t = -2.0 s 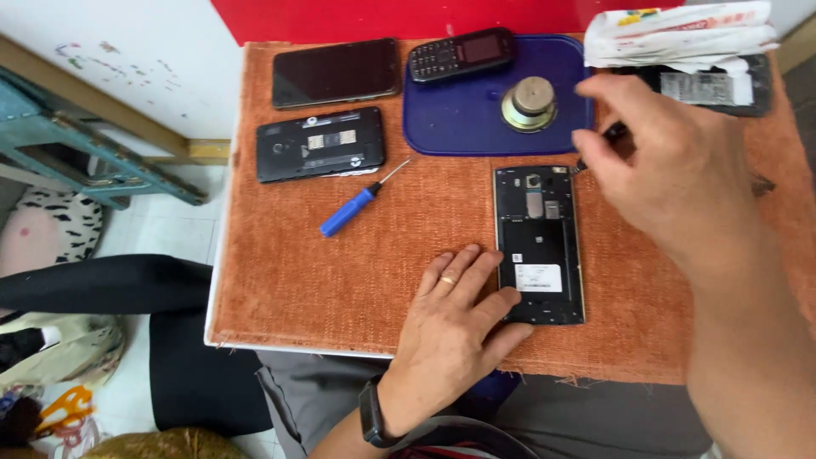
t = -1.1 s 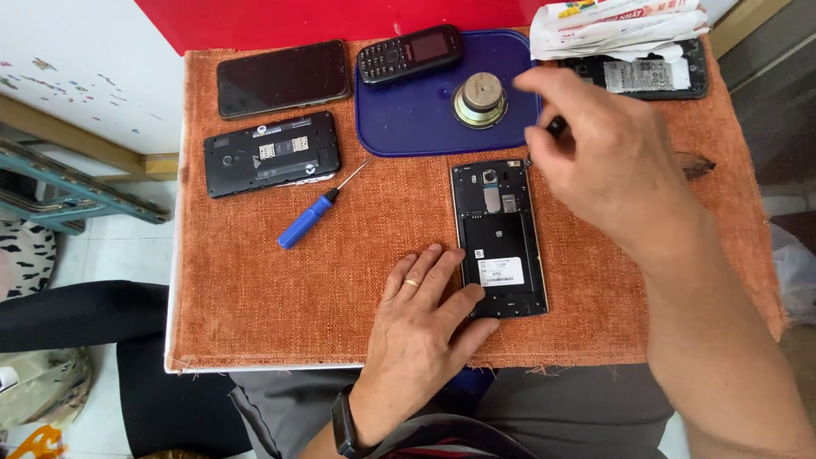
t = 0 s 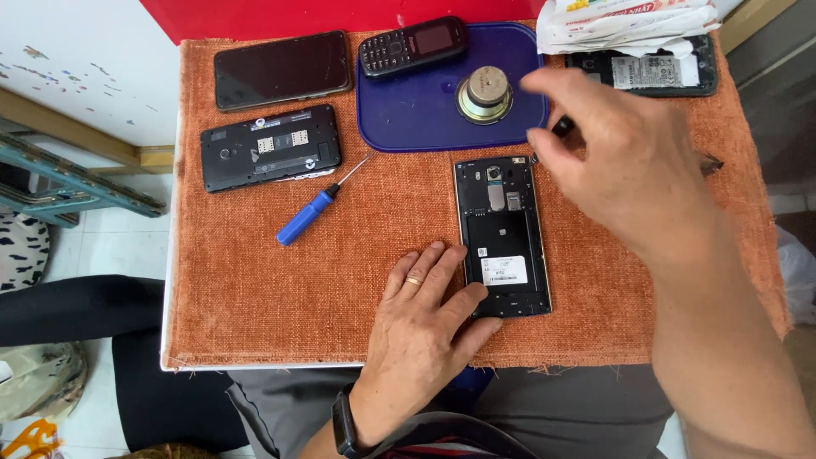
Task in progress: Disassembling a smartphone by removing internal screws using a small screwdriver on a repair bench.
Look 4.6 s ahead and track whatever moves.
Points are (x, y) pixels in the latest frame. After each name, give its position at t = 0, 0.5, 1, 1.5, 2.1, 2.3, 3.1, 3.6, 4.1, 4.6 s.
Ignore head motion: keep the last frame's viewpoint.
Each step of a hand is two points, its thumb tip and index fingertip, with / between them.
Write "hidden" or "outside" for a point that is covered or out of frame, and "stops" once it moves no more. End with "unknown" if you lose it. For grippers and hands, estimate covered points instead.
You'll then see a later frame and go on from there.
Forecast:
right hand: (539, 129)/(527, 84) (543, 137)/(511, 94) (535, 134)/(525, 80) (534, 128)/(523, 81) (534, 127)/(523, 81) (534, 140)/(511, 88) (539, 109)/(530, 98) (534, 118)/(516, 86) (537, 134)/(515, 85) (525, 127)/(533, 121)

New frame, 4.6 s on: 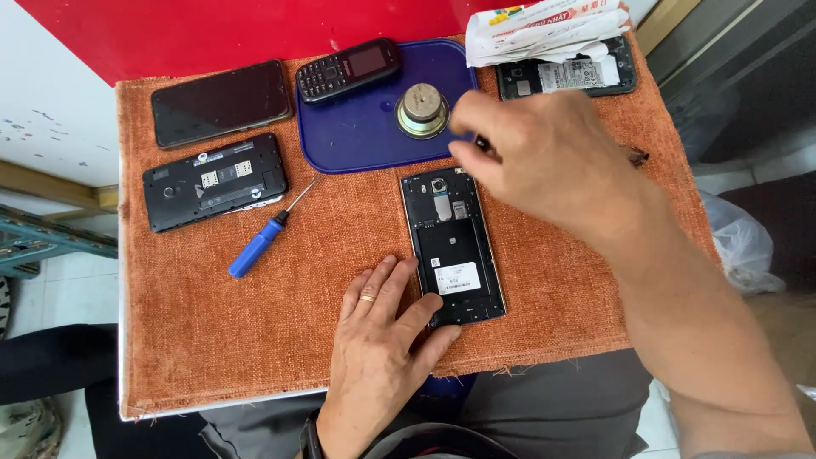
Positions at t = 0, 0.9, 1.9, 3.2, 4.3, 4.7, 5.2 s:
small black screwdriver: (482, 143) hidden (482, 140) (496, 132) (493, 128) (488, 136) (489, 134)
right hand: (460, 139)/(465, 133) (459, 138)/(468, 140) (475, 140)/(439, 114) (478, 132)/(456, 108) (479, 128)/(448, 107) (478, 144)/(448, 112) (476, 136)/(444, 111)

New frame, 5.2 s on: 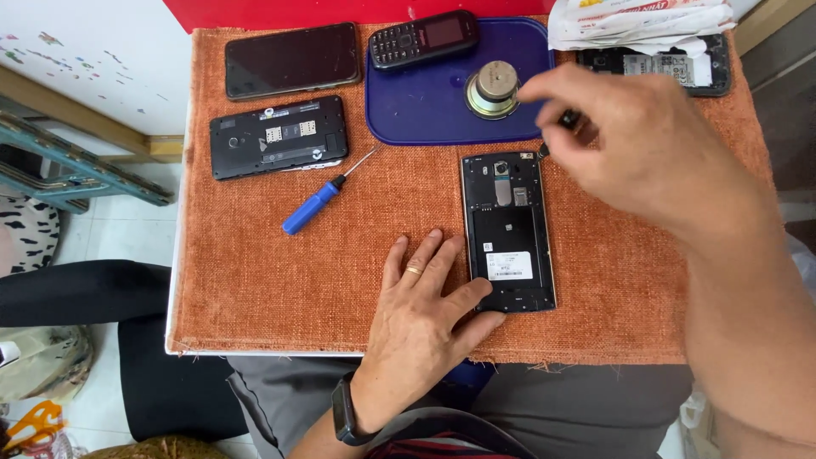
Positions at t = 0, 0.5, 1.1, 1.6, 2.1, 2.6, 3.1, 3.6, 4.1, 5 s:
right hand: (552, 121)/(525, 90) (540, 123)/(521, 85) (546, 114)/(534, 84) (545, 127)/(515, 82) (553, 125)/(529, 87) (546, 123)/(538, 89) (551, 135)/(528, 111) (549, 116)/(543, 89) (557, 129)/(528, 100) (557, 129)/(528, 89)

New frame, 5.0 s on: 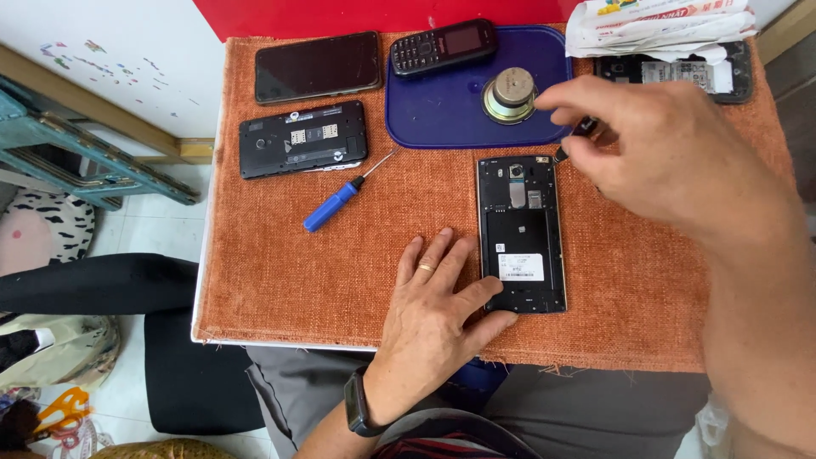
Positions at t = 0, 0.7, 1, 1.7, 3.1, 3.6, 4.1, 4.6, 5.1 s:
small black screwdriver: (585, 128) (583, 132) (578, 137) (588, 124) (574, 139) (583, 127) (572, 138) (577, 129) (586, 132)
right hand: (571, 135)/(543, 96) (568, 139)/(541, 105) (568, 141)/(536, 107) (562, 133)/(549, 91) (563, 148)/(527, 118) (560, 123)/(550, 101) (558, 139)/(533, 112) (557, 125)/(544, 89) (530, 194)/(568, 63)

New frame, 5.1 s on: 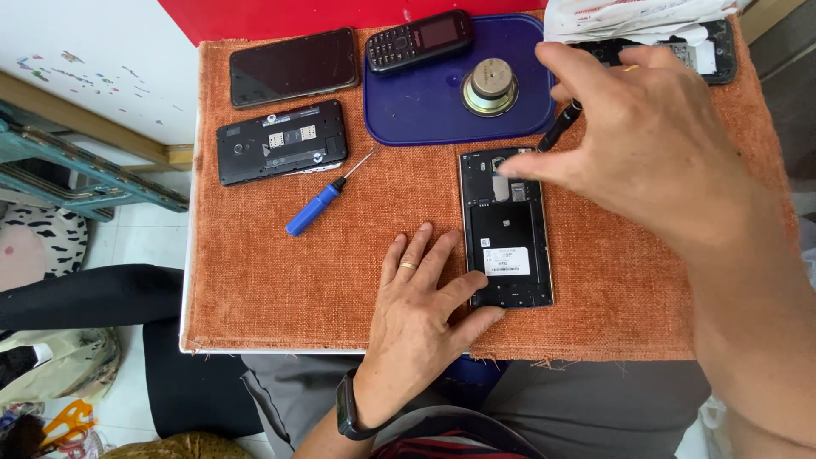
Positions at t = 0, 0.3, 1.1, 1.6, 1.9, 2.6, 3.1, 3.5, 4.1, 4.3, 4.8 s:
right hand: (512, 187)/(542, 51) (525, 144)/(550, 58) (525, 123)/(517, 74) (543, 129)/(504, 75) (544, 125)/(511, 79) (536, 117)/(567, 115) (548, 127)/(514, 101) (537, 129)/(513, 95) (544, 124)/(510, 96) (536, 116)/(518, 85) (539, 118)/(516, 90)

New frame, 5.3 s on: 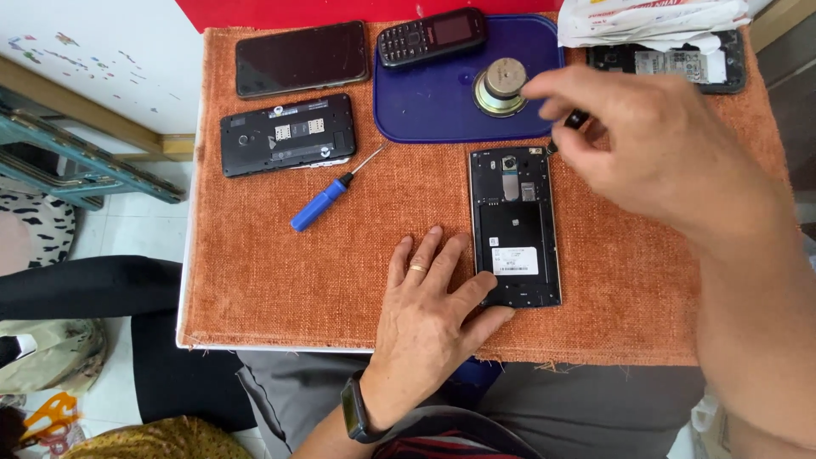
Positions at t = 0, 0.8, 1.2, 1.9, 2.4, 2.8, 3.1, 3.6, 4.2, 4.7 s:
right hand: (561, 122)/(532, 85) (547, 117)/(544, 86) (553, 117)/(543, 84) (553, 121)/(537, 89) (547, 115)/(535, 88) (547, 112)/(554, 87) (548, 114)/(548, 83) (558, 131)/(526, 87) (552, 115)/(549, 74) (556, 116)/(534, 82)

